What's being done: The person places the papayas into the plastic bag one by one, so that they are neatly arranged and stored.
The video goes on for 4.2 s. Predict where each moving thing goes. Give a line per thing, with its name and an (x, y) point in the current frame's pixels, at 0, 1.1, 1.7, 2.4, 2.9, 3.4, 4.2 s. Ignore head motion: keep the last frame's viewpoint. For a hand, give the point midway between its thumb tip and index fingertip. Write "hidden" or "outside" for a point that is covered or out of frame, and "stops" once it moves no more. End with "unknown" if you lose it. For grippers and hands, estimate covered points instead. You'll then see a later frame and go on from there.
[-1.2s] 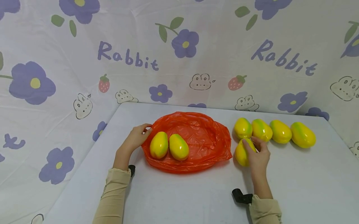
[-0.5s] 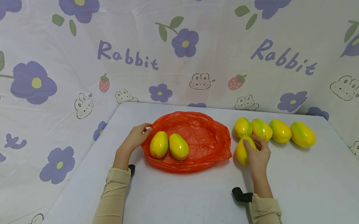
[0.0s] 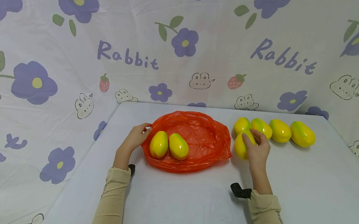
yellow-green papaya: (245, 145) (219, 134) (204, 136) (195, 142) (192, 145) stops
right hand: (245, 129) (218, 120) (205, 122) (195, 127) (192, 131) (192, 132) (195, 130)

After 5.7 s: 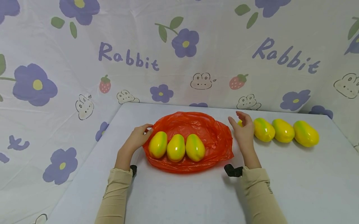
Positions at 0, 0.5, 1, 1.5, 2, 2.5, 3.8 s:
yellow-green papaya: (243, 128) (243, 128) (244, 128) (239, 128) (238, 128) (238, 128) (234, 124)
right hand: (232, 114) (243, 114) (241, 118) (238, 121) (238, 121) (237, 123) (233, 120)

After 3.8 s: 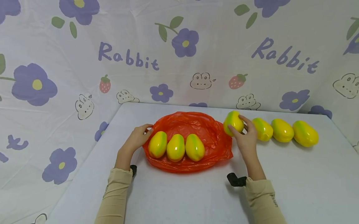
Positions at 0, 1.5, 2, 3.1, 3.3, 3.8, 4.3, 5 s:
yellow-green papaya: (234, 124) (219, 134) (214, 140) (214, 145) stops
right hand: (233, 120) (218, 130) (214, 135) (212, 139) (213, 138) (224, 127) (245, 116) (258, 117)

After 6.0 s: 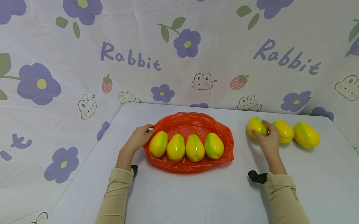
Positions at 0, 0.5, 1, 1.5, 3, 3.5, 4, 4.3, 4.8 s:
yellow-green papaya: (257, 129) (252, 128) (239, 122) (224, 119) (185, 123) (178, 123) (174, 125) (172, 127) (171, 129)
right hand: (255, 124) (250, 124) (239, 118) (226, 116) (189, 119) (181, 119) (177, 118) (177, 121) (175, 123)

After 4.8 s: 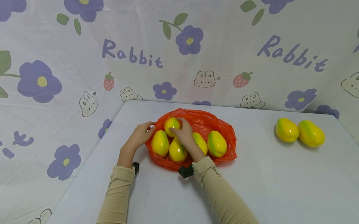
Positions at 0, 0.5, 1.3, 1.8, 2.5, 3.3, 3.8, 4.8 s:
yellow-green papaya: (287, 130) (287, 130) (287, 130) (287, 130) (287, 130) (287, 130) (286, 129) (261, 122)
right hand: (177, 121) (181, 117) (199, 110) (218, 107) (241, 110) (277, 112) (277, 116) (261, 119)

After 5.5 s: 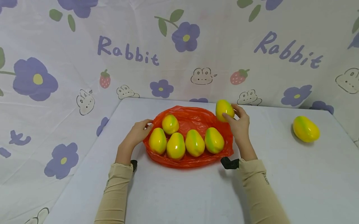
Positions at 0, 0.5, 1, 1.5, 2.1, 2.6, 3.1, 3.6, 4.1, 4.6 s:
yellow-green papaya: (225, 111) (204, 114) (191, 117) (187, 119) (186, 120) stops
right hand: (227, 109) (207, 111) (195, 114) (190, 115) (190, 116) (191, 118) (197, 113) (211, 111) (232, 112) (256, 113)

